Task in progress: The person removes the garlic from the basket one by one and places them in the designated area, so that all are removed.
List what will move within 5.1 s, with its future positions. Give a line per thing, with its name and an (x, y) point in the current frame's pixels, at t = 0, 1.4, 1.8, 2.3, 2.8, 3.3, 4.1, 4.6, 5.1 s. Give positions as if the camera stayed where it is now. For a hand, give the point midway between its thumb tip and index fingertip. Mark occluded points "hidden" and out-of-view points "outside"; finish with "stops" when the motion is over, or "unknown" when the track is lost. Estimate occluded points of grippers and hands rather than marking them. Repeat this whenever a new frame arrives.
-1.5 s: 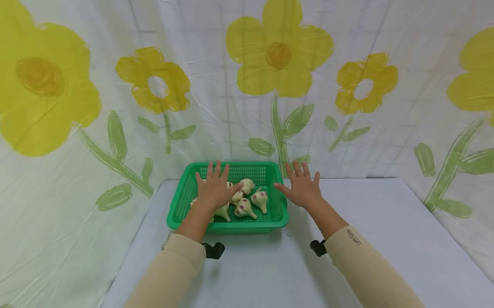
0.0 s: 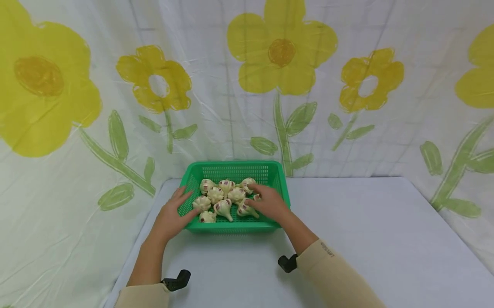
white garlic bulb with purple marks: (245, 210) (246, 211) (247, 212) (247, 212) (248, 210) (246, 209) (252, 188) (280, 177) (313, 183)
left hand: (192, 200) (174, 208) stops
right hand: (243, 194) (240, 209) (243, 210) (243, 213) (244, 212) (243, 214) (251, 186) (280, 176) (314, 183)

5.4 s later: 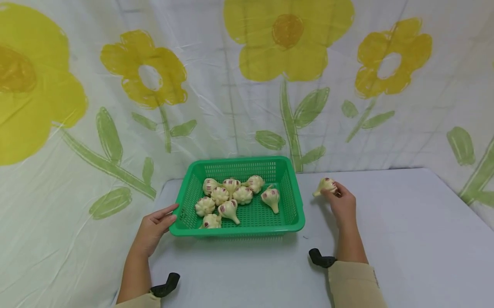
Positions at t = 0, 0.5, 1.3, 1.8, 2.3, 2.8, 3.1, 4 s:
white garlic bulb with purple marks: (326, 186) (322, 191) (320, 191) (321, 191) (321, 191) (317, 193) stops
right hand: (326, 186) (323, 189) (322, 190) (323, 190) (324, 188) (325, 172) (307, 169) (233, 146)

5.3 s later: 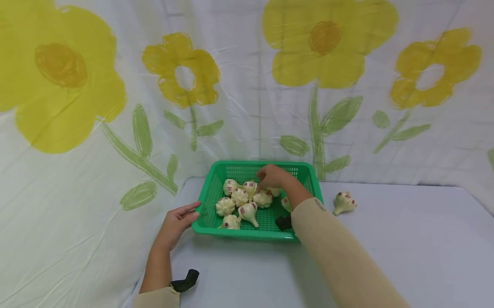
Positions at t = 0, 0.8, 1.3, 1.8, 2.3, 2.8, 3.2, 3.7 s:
white knobbly garlic bulb: (262, 198) (263, 200) (263, 201) (261, 197) (264, 179) (296, 155) (340, 158) (360, 179)
right hand: (253, 182) (255, 197) (257, 200) (255, 196) (260, 178) (293, 153) (336, 156) (358, 177)

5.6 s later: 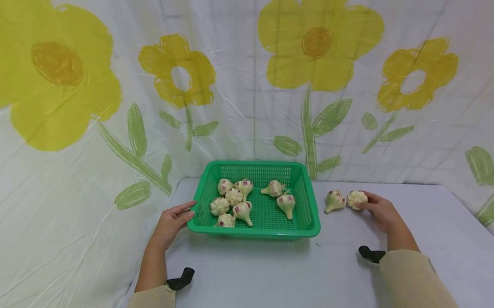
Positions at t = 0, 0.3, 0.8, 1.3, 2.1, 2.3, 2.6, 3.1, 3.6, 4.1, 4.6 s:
right hand: (354, 197) (354, 196) (353, 196) (357, 192) (322, 172) (297, 177) (277, 188) (272, 200) (274, 206) stops

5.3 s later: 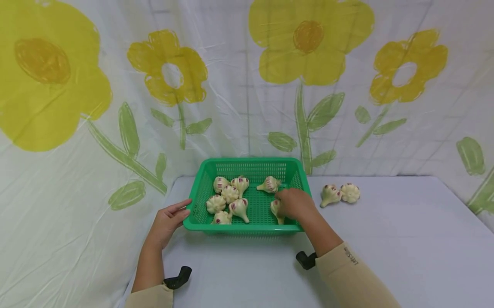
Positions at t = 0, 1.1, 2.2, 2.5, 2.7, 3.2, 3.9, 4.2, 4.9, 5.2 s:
white garlic bulb with purple marks: (278, 208) (278, 210) (280, 186) (287, 177) (289, 178) (326, 172) (383, 185) (381, 189) (371, 196) (370, 196)
right hand: (272, 206) (274, 210) (275, 183) (283, 177) (285, 176) (325, 171) (382, 183) (381, 187) (371, 194) (371, 194)

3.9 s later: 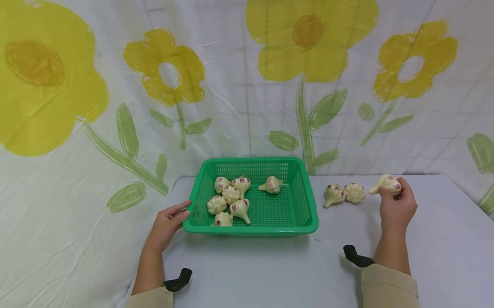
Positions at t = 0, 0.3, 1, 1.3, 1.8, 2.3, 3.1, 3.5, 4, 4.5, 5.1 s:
white garlic bulb with purple marks: (388, 185) (386, 189) (376, 197) stops
right hand: (388, 182) (387, 187) (377, 194) (376, 194) (376, 193) (376, 194) (382, 192) (387, 182) (364, 166) (317, 167) (261, 173)

